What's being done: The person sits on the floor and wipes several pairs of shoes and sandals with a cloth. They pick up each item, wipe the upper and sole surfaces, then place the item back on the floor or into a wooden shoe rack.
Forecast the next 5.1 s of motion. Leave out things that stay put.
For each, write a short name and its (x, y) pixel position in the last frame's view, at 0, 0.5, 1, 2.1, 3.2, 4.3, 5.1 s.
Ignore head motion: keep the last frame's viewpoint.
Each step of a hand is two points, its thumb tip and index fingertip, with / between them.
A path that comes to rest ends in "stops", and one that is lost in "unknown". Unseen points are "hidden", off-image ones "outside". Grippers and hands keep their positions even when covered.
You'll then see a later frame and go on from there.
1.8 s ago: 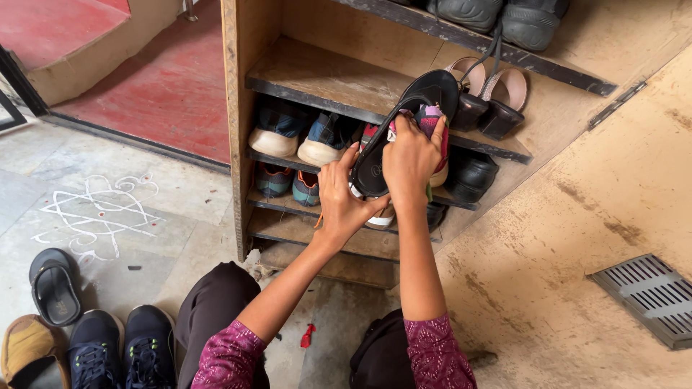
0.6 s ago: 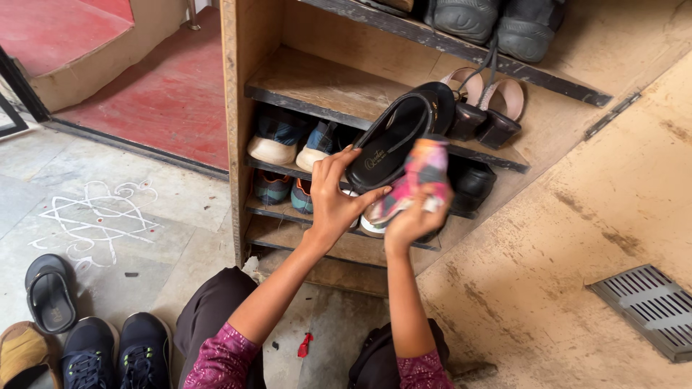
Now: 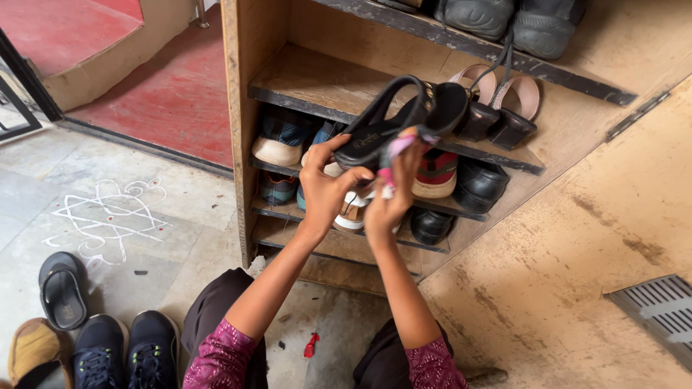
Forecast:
black sandal with gold studs: (401, 120) (398, 116) (390, 117) (388, 132) (384, 132) stops
pink multicolored cloth: (400, 153) (383, 156) (416, 128) (418, 153) (422, 134) (430, 137) (440, 133)
left hand: (373, 171)/(346, 138) (364, 164)/(339, 134) (354, 157)/(338, 140) (352, 176)/(329, 133) (363, 173)/(325, 125) (371, 174)/(331, 128) (361, 173)/(341, 144)
right hand: (383, 169)/(398, 147) (360, 173)/(376, 150) (397, 153)/(409, 122) (416, 169)/(420, 139) (409, 151)/(405, 126) (418, 146)/(409, 128) (429, 140)/(432, 123)

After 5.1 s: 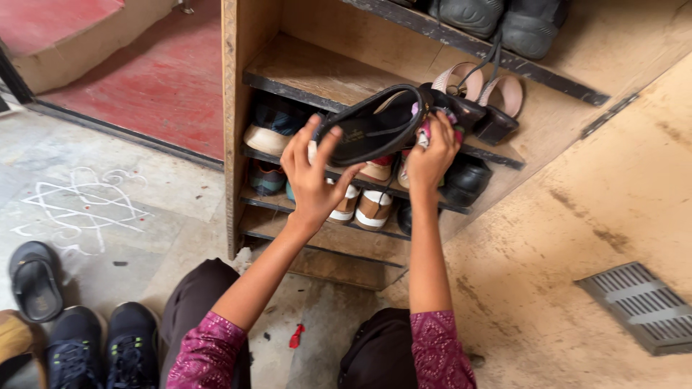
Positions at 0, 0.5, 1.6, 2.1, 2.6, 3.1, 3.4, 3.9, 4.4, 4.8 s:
black sandal with gold studs: (378, 125) (371, 133) (387, 122) (382, 122) (388, 105) (384, 105) (382, 106) (384, 100) (387, 103) (389, 120)
pink multicolored cloth: (436, 128) (407, 147) (432, 141) (405, 154) (400, 128) (391, 139) (375, 159) (358, 150) (418, 115) (441, 110)
left hand: (359, 163)/(340, 133) (369, 164)/(368, 148) (379, 156)/(384, 142) (382, 152)/(379, 136) (367, 150)/(351, 140) (365, 146)/(356, 140) (363, 142)/(357, 137) (353, 131)/(345, 123) (372, 156)/(368, 137) (364, 161)/(380, 142)
right hand: (424, 134)/(428, 117) (402, 158)/(405, 131) (434, 149)/(435, 124) (392, 158)/(402, 140) (386, 133)/(397, 115) (380, 144)/(401, 124) (353, 163)/(384, 149) (337, 162)/(357, 142) (417, 129)/(430, 94) (441, 125)/(447, 91)

